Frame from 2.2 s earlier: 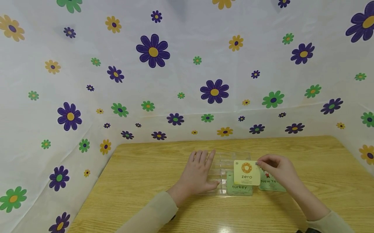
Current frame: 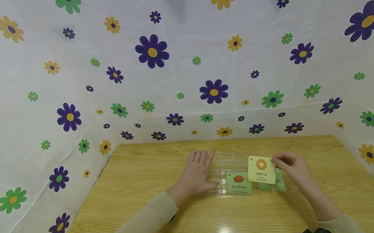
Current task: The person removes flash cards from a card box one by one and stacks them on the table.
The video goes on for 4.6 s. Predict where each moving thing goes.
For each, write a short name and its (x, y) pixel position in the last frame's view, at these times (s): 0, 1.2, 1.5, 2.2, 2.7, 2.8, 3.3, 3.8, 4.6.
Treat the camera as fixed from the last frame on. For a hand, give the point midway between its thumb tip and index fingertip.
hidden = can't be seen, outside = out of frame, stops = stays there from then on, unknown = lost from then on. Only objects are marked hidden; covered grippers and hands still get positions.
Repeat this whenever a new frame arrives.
yellow "zero" flash card: (262, 170) (268, 171) (269, 172) (270, 174) (271, 175) stops
right hand: (261, 157) (267, 158) (267, 159) (268, 160) stops

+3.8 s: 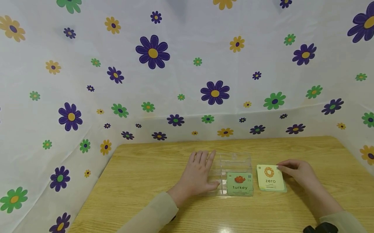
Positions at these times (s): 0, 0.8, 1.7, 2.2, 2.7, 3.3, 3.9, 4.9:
right hand: (267, 162) (267, 164) (268, 162) (268, 161) (268, 160) (265, 160) (259, 161) (252, 163)

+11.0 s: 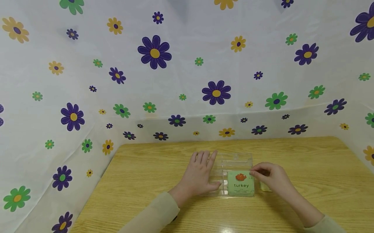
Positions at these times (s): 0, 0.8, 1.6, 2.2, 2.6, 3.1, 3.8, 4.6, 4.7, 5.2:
green "turkey" flash card: (241, 182) (242, 180) (243, 177) (247, 174) (249, 173) (253, 171) (259, 168) (263, 167) (264, 167) (268, 168)
right hand: (240, 170) (241, 168) (242, 165) (246, 162) (249, 161) (253, 159) (258, 157) (262, 156) (263, 156) (267, 157)

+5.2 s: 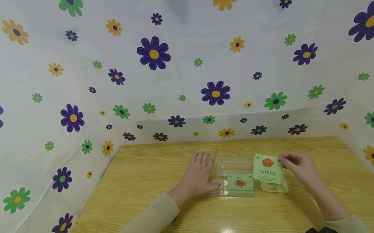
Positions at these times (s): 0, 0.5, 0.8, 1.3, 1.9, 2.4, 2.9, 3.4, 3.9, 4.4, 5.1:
green "turkey" flash card: (268, 168) (270, 170) (271, 170) (271, 173) (272, 175) (272, 177) (273, 178) stops
right hand: (267, 157) (269, 157) (269, 158) (269, 160) stops

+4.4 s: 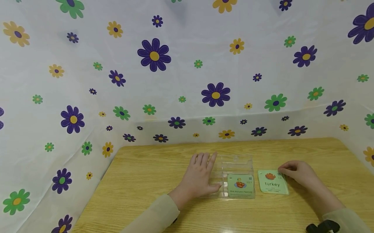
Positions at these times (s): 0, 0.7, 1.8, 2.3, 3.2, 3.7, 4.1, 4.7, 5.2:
right hand: (268, 165) (268, 164) (265, 162) (263, 161) (259, 161) (256, 162) (253, 164) (249, 167) (247, 169)

